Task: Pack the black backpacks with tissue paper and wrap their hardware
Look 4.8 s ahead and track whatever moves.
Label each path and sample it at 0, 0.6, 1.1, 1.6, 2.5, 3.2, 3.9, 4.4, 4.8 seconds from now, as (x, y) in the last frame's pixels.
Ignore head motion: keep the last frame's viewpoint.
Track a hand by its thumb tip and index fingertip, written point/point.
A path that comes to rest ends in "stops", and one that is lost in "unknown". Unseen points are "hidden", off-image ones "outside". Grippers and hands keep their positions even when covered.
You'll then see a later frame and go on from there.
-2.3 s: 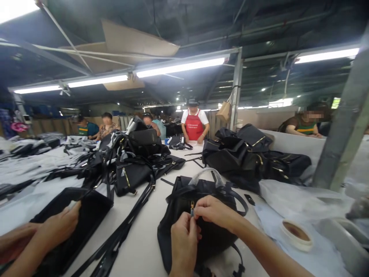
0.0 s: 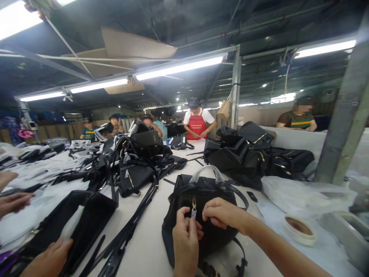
small white tissue wrap: (194, 215) (193, 210) (193, 202) (193, 202) (192, 203) (194, 204) stops
left hand: (194, 214)/(192, 212) (196, 206)/(196, 214) (193, 203)/(195, 209) (195, 203)/(195, 209) (192, 204)/(192, 204) (195, 207)/(197, 210) (196, 209)/(198, 210) (195, 208)/(196, 212) (197, 211)/(198, 215)
right hand: (206, 214)/(206, 221) (198, 203)/(201, 213) (200, 195)/(197, 199) (220, 190)/(213, 191) (206, 209)/(203, 215) (202, 208)/(199, 213) (201, 209)/(200, 214) (200, 210)/(198, 215) (206, 215)/(201, 218)

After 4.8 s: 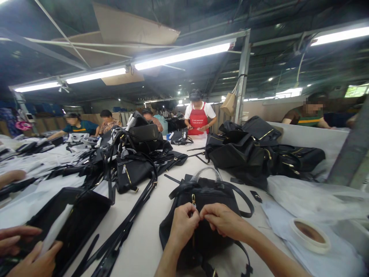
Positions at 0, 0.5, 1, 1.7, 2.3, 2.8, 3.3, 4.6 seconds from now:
small white tissue wrap: (194, 209) (191, 210) (192, 210) (190, 208) (190, 212) (191, 215) (191, 216) (191, 211)
left hand: (197, 214)/(198, 218) (195, 214)/(194, 216) (198, 210)/(195, 217) (193, 211)/(188, 202) (192, 211)/(191, 211) (190, 212)/(192, 211) (192, 210)/(192, 212) (189, 210)/(190, 205)
right hand: (207, 219)/(202, 222) (206, 206)/(192, 196) (204, 205)/(201, 208) (205, 195)/(208, 198) (198, 200)/(202, 204) (193, 205)/(199, 209) (196, 205)/(199, 206) (196, 209)/(197, 214)

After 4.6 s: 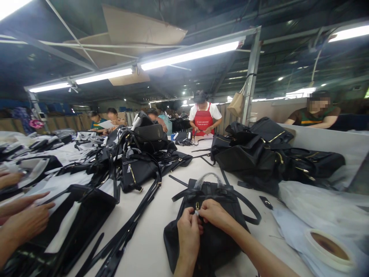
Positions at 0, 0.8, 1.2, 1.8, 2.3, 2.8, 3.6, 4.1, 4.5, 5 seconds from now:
left hand: (195, 214)/(195, 208) (199, 209)/(197, 213) (200, 209)/(196, 209) (204, 214)/(193, 210) (203, 214)/(201, 222) (200, 218)/(197, 210) (199, 214)/(198, 211) (199, 218)/(199, 210) (197, 219)/(199, 212) (195, 221)/(201, 212)
right hand: (202, 213)/(203, 219) (202, 216)/(202, 219) (201, 217)/(203, 220) (199, 211)/(209, 215) (199, 211)/(209, 216) (199, 213)/(203, 216) (201, 211)/(204, 214) (201, 205)/(202, 214) (197, 213)/(201, 218) (198, 209)/(203, 215)

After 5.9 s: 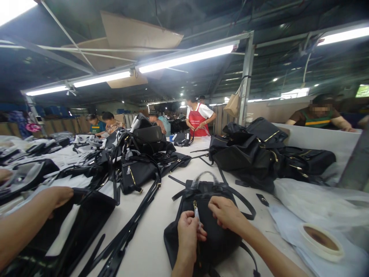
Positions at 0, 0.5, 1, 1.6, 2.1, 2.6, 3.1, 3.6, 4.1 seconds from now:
black backpack with gold buckle: (204, 225) (203, 224) (204, 225) (204, 225) (207, 220) (203, 206) (202, 208) (190, 217) (189, 211)
small white tissue wrap: (197, 215) (196, 215) (196, 222) (197, 219) (192, 218) (182, 197) hidden hidden hidden
left hand: (199, 214)/(194, 215) (196, 205)/(197, 214) (195, 210)/(197, 215) (194, 212)/(196, 212) (175, 226)/(179, 227) (172, 228)/(178, 223) (155, 221)/(156, 216) (176, 224)/(175, 217) (175, 217)/(171, 206)
right hand: (211, 206)/(209, 212) (201, 207)/(199, 211) (214, 221)/(215, 231) (237, 227)/(237, 234) (208, 178)/(205, 165) (204, 146)/(197, 144) (212, 133)/(190, 141) (192, 167)/(180, 169) (217, 192)/(221, 202)

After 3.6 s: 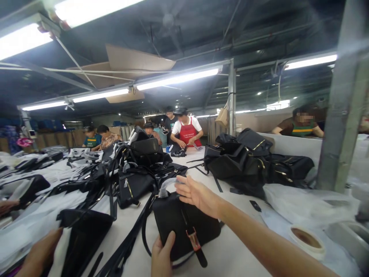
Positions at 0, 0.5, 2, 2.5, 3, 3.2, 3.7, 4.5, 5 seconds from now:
black backpack with gold buckle: (187, 224) (186, 217) (181, 215) (180, 217) (181, 213) (180, 213) (179, 217) (180, 218) (182, 219)
left hand: (174, 231)/(173, 226) (174, 223)/(169, 215) (160, 227)/(161, 239) (178, 240)/(179, 247) (175, 230)/(178, 240) (168, 227)/(172, 236) (163, 221)/(163, 230) (163, 225)/(170, 234) (166, 233)/(171, 241)
right hand: (187, 175)/(177, 178) (209, 197)/(214, 207) (190, 216)/(183, 214) (188, 221)/(178, 222) (188, 218)/(178, 216) (184, 220)/(175, 219) (180, 221)/(176, 226) (181, 223)/(177, 228) (182, 225)/(178, 230)

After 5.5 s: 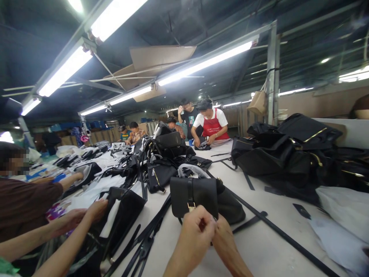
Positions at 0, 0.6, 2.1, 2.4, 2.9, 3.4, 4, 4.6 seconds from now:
left hand: (208, 225)/(208, 231) (193, 221)/(187, 233) (192, 227)/(199, 225) (192, 243)/(193, 259) (192, 222)/(200, 223) (175, 242)/(178, 244) (190, 212)/(194, 220) (182, 221)/(184, 198)
right hand: (201, 217)/(203, 224) (204, 211)/(195, 211) (204, 208)/(198, 208) (208, 207)/(202, 205) (203, 208)/(197, 207) (204, 196)/(199, 194) (203, 200)/(199, 201) (203, 178)/(195, 183)

